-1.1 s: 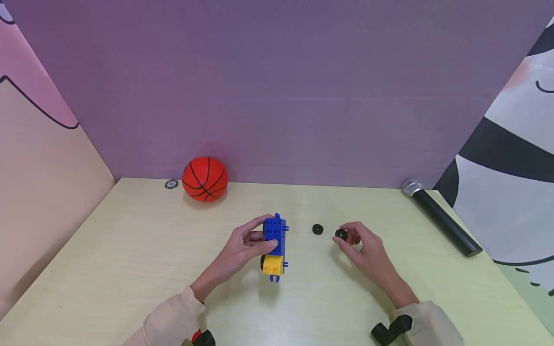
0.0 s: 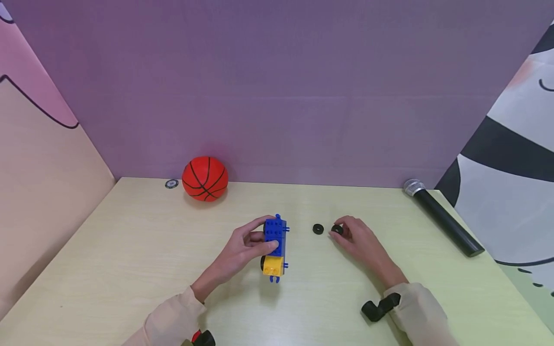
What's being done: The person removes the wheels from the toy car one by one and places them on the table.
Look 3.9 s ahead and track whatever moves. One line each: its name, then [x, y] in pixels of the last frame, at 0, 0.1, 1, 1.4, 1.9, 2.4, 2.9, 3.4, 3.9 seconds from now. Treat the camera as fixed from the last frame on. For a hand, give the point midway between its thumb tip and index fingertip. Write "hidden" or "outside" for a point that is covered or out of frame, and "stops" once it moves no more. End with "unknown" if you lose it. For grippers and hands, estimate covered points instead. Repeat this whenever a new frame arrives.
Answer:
black toy wheel: [262, 262] [262, 263] [264, 263] [263, 263] [264, 263] [267, 264] [275, 268] [282, 270] [300, 259]
left hand: [286, 227] [287, 227] [288, 228] [287, 228] [288, 227] [286, 229] [285, 233] [285, 232] [281, 240]
right hand: [341, 228] [341, 228] [339, 227] [339, 228] [339, 227] [341, 226] [344, 230] [337, 237] [326, 247]

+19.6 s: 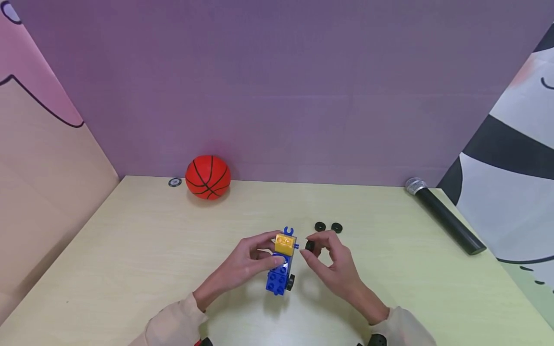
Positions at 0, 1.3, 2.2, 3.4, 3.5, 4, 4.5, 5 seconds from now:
black toy wheel: [310, 246] [339, 244] [357, 231] [353, 229] stops
right hand: [314, 242] [343, 242] [361, 229] [357, 226] stops

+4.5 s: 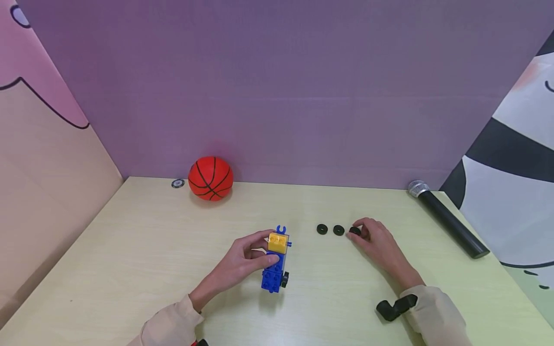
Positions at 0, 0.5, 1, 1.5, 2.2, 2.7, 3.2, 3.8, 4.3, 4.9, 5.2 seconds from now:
blue and yellow toy car: [275, 260] [275, 261] [277, 257] [280, 255] [283, 253] [286, 250] [285, 251] [287, 254] [286, 255] [281, 248] [281, 248]
black toy wheel: [286, 279] [285, 280] [286, 277] [290, 273] [294, 269] [297, 266] [296, 266] [299, 269] [298, 270] [294, 265] [294, 265]
right hand: [359, 228] [360, 227] [363, 229] [323, 252] [302, 264] [305, 263] [304, 263] [307, 266] [307, 270] [302, 260] [301, 261]

